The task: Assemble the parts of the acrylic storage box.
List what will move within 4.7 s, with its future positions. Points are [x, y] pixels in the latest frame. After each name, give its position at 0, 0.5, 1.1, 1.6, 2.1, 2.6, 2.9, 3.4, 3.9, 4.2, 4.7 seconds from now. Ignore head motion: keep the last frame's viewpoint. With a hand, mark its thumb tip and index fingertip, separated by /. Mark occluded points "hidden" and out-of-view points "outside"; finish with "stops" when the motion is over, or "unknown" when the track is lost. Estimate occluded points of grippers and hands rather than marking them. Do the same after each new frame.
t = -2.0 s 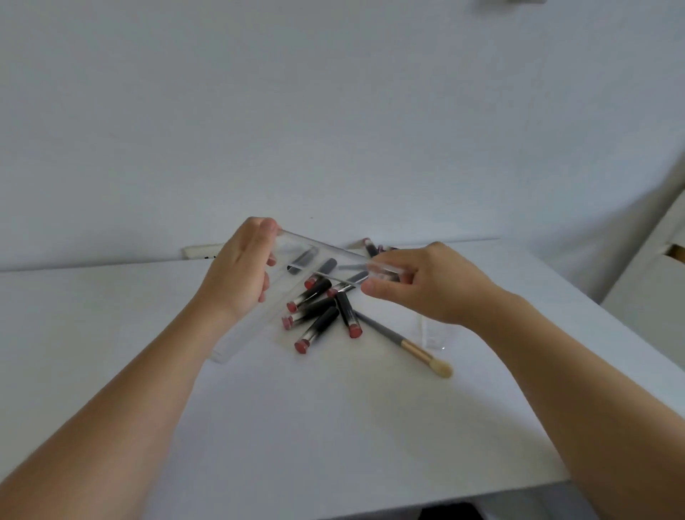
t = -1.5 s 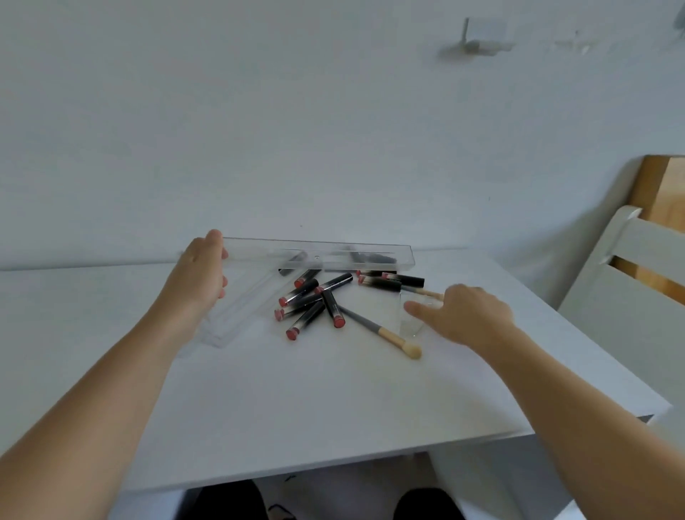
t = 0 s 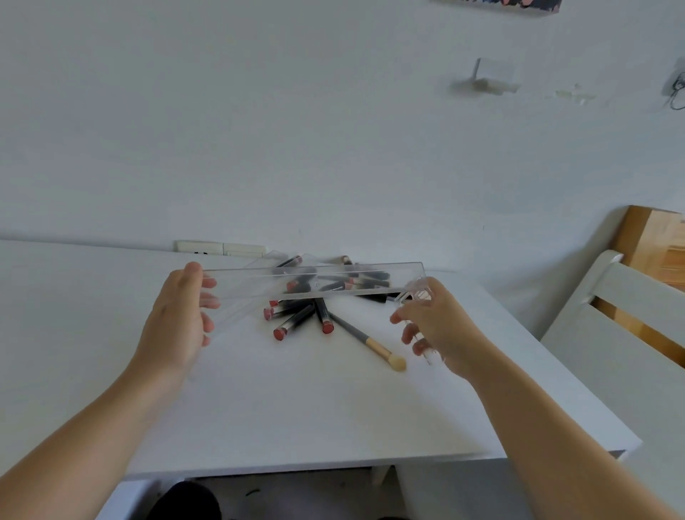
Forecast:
clear acrylic storage rack: [310, 281] [310, 289] [315, 289] [334, 306] [331, 309] [331, 309] [328, 310] [322, 309] [335, 294] [331, 299] [327, 304]
clear acrylic side panel: [420, 319] [424, 320] [423, 324] [435, 347] [431, 351] [429, 349] [429, 353] [428, 346] [425, 328] [427, 332] [423, 335]
clear acrylic shelf tray: [244, 292] [244, 292] [244, 292] [244, 292] [244, 292] [244, 292] [241, 283] [266, 254] [337, 300] [333, 314] [333, 319]
left hand: [192, 266]/[216, 284] [198, 272]/[219, 289] [206, 274]/[222, 291] [232, 279]/[231, 304] [237, 282]/[246, 287] [264, 281]/[262, 282] [278, 297]/[264, 290] [274, 256]/[270, 259] [318, 309]/[310, 315] [311, 328]/[303, 330] [310, 325]/[303, 337]
right hand: [403, 313]/[402, 294] [392, 315]/[393, 283] [418, 274]/[399, 287] [428, 293]/[413, 313] [413, 300]/[399, 301] [414, 287]/[406, 300] [411, 294]/[403, 300] [406, 292]/[399, 296] [442, 269]/[395, 289] [440, 269]/[394, 291] [401, 293]/[393, 292]

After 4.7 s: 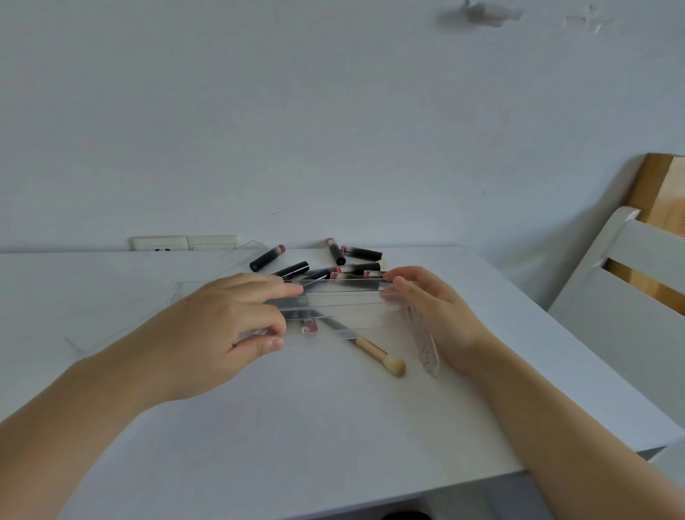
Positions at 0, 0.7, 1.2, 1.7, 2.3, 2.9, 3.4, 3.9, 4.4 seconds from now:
clear acrylic storage rack: [305, 300] [302, 302] [306, 302] [310, 306] [313, 310] [309, 321] [306, 328] [302, 336] [299, 338]
clear acrylic shelf tray: [310, 323] [306, 325] [309, 325] [310, 326] [313, 327] [309, 325] [305, 330] [302, 337] [300, 339]
clear acrylic shelf tray: [161, 306] [161, 306] [161, 306] [161, 298] [155, 262] [311, 359] [304, 364] [300, 374] [299, 374]
left hand: [281, 334]/[274, 348] [279, 330]/[272, 344] [282, 330]/[274, 336] [170, 293]/[162, 272] [152, 273]/[146, 250] [256, 376]/[278, 332] [261, 389]/[284, 333] [201, 319]/[187, 273] [170, 357]/[184, 286]
right hand: [392, 280]/[383, 279] [388, 295]/[378, 271] [395, 318]/[379, 277] [395, 319]/[380, 279] [398, 321]/[382, 280] [431, 258]/[384, 275] [419, 266]/[382, 279] [402, 281]/[380, 279] [410, 355]/[403, 288]

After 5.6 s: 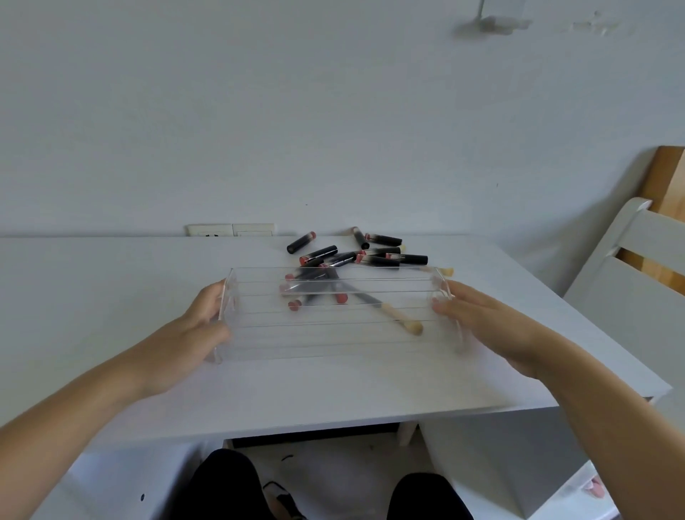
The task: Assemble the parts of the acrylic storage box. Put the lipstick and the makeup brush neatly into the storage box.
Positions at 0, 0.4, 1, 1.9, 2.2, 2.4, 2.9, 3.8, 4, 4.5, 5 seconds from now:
clear acrylic storage rack: [338, 312] [334, 317] [334, 335] stops
clear acrylic side panel: [449, 313] [448, 316] [458, 337] stops
clear acrylic shelf tray: [338, 314] [334, 320] [335, 338] stops
clear acrylic shelf tray: [338, 343] [332, 349] [336, 357] stops
black lipstick with red end: [307, 297] [307, 297] [307, 297] [307, 297] [307, 297] [307, 297] [307, 297] [328, 325] [340, 349] stops
bunch of black lipsticks: [311, 271] [311, 271] [311, 271] [312, 258] [308, 257] [307, 256] [305, 258] [293, 244] [287, 252] [280, 230] [294, 252]
bunch of black lipsticks: [386, 258] [386, 258] [386, 258] [379, 258] [375, 260] [374, 261] [368, 257] [371, 255] [374, 249] [387, 229] [378, 273]
left hand: [234, 327]/[249, 282] [228, 301]/[227, 282] [240, 261]/[244, 248] [326, 262]/[326, 247] [320, 263]/[324, 254] [321, 264]/[318, 255] [319, 263]/[307, 255] [300, 247]/[297, 243] [296, 258]/[294, 255] [290, 240]/[286, 231] [308, 267]/[305, 252]
right hand: [433, 302]/[419, 284] [439, 298]/[426, 303] [436, 272]/[428, 240] [379, 260]/[378, 252] [374, 266]/[386, 259] [372, 269]/[387, 260] [368, 265]/[380, 261] [371, 258]/[389, 257] [373, 251]/[391, 251] [385, 233]/[397, 236] [378, 277]/[394, 278]

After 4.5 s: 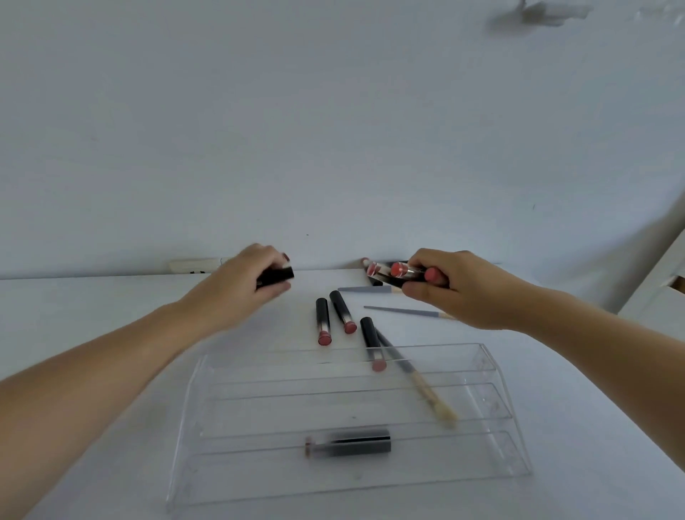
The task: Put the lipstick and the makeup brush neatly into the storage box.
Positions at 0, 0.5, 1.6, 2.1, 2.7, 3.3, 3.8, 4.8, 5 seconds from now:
bunch of black lipsticks: [274, 277] [283, 345] [288, 398] [281, 402] [277, 400] [247, 405] [219, 392] [231, 383] [228, 377]
bunch of black lipsticks: [407, 274] [398, 343] [404, 372] [406, 377] [404, 375] [401, 368] stops
bunch of black lipsticks: [341, 317] [341, 317] [341, 317] [341, 317] [341, 317] [342, 324] [303, 306] [279, 333] [261, 386]
left hand: [287, 285]/[281, 277] [305, 356]/[301, 332] [315, 403]/[324, 375] [309, 398]/[332, 349] [303, 373]/[309, 374] [266, 429]/[273, 400] [246, 411]/[261, 387] [258, 356]/[272, 337] [215, 310]/[250, 325]
right hand: [406, 285]/[420, 286] [400, 355]/[420, 352] [394, 394]/[392, 367] [395, 416]/[378, 355] [389, 393]/[388, 378] [323, 308]/[368, 311] [301, 315]/[323, 305] [289, 351]/[315, 337] [269, 397]/[292, 372]

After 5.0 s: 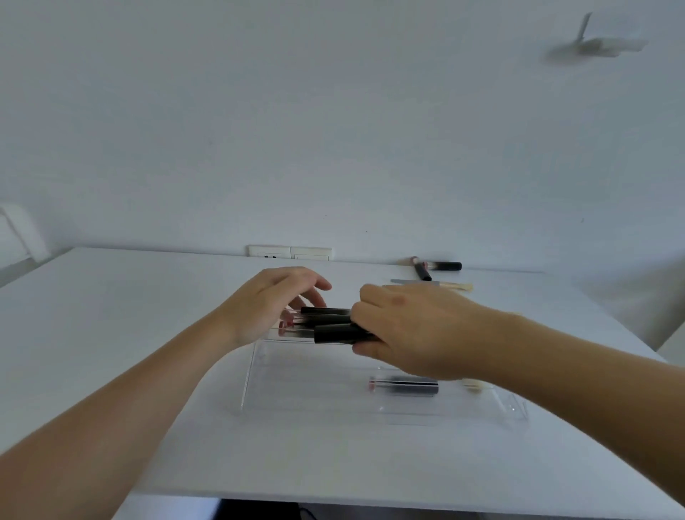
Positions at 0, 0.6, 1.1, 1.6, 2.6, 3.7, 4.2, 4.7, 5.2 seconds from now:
bunch of black lipsticks: [345, 332] [326, 367] [340, 362] [351, 362] [371, 348] stops
pair of black lipsticks: [432, 267] [432, 267] [432, 267] [432, 267] [421, 271] [433, 237] [433, 355] [421, 376] [419, 383]
left hand: [311, 273]/[332, 290] [316, 322]/[331, 292] [349, 401]/[352, 301] [338, 376]/[344, 307] [333, 357]/[339, 312] [333, 357]/[338, 309] stops
right hand: [350, 342]/[365, 328] [357, 349]/[372, 350] [347, 354]/[364, 330] [356, 344]/[363, 326] [413, 262]/[433, 266] [426, 235]/[423, 233] [433, 346]/[429, 334] [420, 360]/[403, 349] [451, 359]/[410, 342]

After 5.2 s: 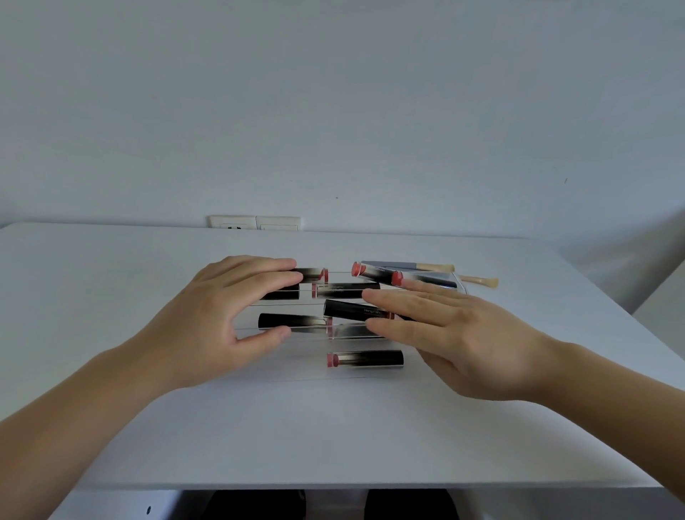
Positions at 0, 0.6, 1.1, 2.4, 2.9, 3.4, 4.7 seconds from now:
clear acrylic storage rack: [340, 324] [333, 323] [329, 324] [257, 341] [271, 331] [321, 319] [347, 300]
clear acrylic side panel: hidden hidden [462, 342] [390, 365] [400, 357] [444, 340] [466, 304]
clear acrylic shelf tray: [340, 324] [333, 322] [329, 323] [255, 343] [270, 333] [321, 319] [347, 299]
clear acrylic shelf tray: [338, 365] [334, 366] [327, 367] [244, 394] [260, 381] [315, 360] [346, 335]
black lipstick with red end: [356, 331] [356, 331] [356, 331] [372, 296] [403, 280] [423, 278] hidden
large grey-handled makeup brush: hidden hidden hidden hidden [412, 249] [433, 262] hidden
left hand: [287, 326]/[299, 276] [279, 325]/[292, 275] [265, 330]/[275, 250] [187, 348]/[203, 268] [202, 337]/[215, 265] [258, 326]/[266, 256] [303, 309]/[293, 228]
right hand: [418, 330]/[372, 313] [422, 315]/[390, 280] [412, 333]/[393, 264] [387, 294]/[364, 302] [414, 286]/[412, 278] [411, 287]/[416, 235] [484, 261]/[465, 267]

